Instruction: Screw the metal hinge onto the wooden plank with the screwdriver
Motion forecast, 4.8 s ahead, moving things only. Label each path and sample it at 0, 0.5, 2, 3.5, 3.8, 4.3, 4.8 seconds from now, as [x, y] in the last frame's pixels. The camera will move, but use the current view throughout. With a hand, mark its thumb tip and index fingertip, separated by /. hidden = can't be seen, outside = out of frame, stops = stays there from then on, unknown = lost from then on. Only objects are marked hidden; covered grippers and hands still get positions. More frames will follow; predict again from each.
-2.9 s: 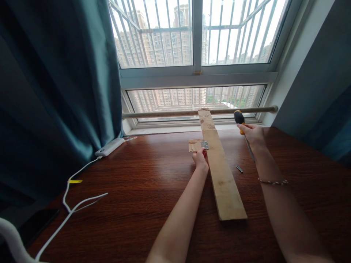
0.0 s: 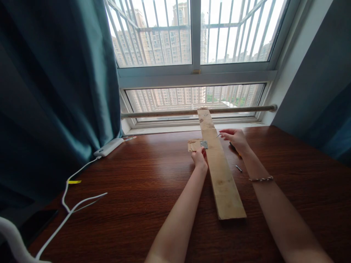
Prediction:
black and yellow screwdriver: [238, 152] [238, 152] [238, 152] [238, 152] [235, 147] [238, 146] [229, 120]
small metal screw: [218, 136] [205, 141] [202, 142] stops
right hand: [220, 133]/[220, 132] [206, 139]/[205, 139] [204, 140]/[201, 139] [215, 135]/[214, 134] [233, 149]/[238, 146] [236, 146]/[241, 144] [231, 118]/[232, 121]

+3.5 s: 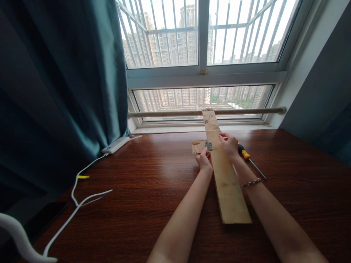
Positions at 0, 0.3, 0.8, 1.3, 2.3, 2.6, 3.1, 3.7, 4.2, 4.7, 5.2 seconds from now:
black and yellow screwdriver: [245, 154] [241, 149] [244, 148] [239, 122] [226, 125] [226, 125] [222, 127] [224, 128] [219, 128] [221, 128] [218, 129]
right hand: [220, 136]/[219, 135] [238, 151]/[243, 148] [241, 148]/[247, 146] [238, 120]/[238, 122] [223, 124]/[228, 126] [223, 124]/[228, 125] [218, 126]/[224, 125] [218, 126]/[226, 124] [218, 131]/[220, 127] [215, 129]/[219, 129] [213, 131]/[218, 132]

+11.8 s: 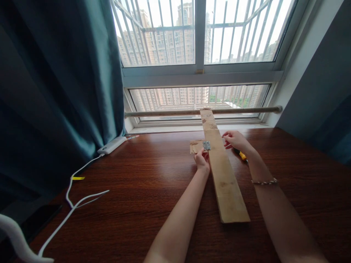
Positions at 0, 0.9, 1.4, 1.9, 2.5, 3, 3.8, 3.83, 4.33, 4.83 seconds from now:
black and yellow screwdriver: [242, 155] [242, 155] [242, 155] [240, 153] [244, 146] [235, 121] [222, 127] stops
small metal screw: [222, 138] [206, 148] stops
right hand: [223, 139]/[222, 140] [203, 145]/[205, 148] [202, 147]/[204, 147] [238, 153]/[241, 149] [242, 146]/[244, 146] [232, 120]/[237, 119] [217, 127]/[225, 124] [217, 127]/[225, 124] [214, 129]/[224, 125] [214, 130]/[220, 125]

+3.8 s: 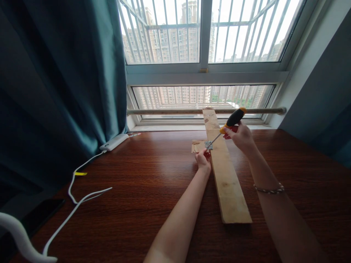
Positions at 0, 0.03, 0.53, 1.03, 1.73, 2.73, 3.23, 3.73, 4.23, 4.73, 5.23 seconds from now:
right hand: [221, 126]/[229, 124] [221, 127]/[229, 124] [217, 128]/[228, 125] [217, 129]/[224, 125] [217, 129]/[228, 127] [216, 129]/[224, 136] [219, 135]/[221, 127] [223, 125]/[229, 132] [227, 125]/[233, 130] [220, 130]/[228, 125] [220, 126]/[231, 121]

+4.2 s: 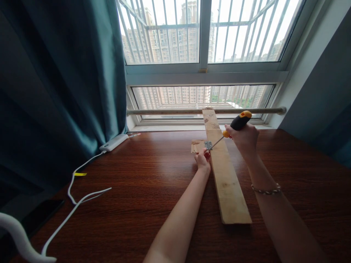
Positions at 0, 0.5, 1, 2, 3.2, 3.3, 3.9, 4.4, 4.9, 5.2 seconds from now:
black and yellow screwdriver: [230, 130] [225, 129] [227, 126] [224, 129] [223, 130] [221, 131] [223, 131] stops
right hand: [226, 125]/[233, 130] [219, 130]/[227, 125] [220, 126]/[230, 121] [219, 125]/[229, 126] [217, 127]/[228, 125] [214, 128]/[224, 124] [217, 129]/[222, 134] [220, 128]/[228, 135] [221, 128]/[227, 135] [219, 129]/[225, 135]

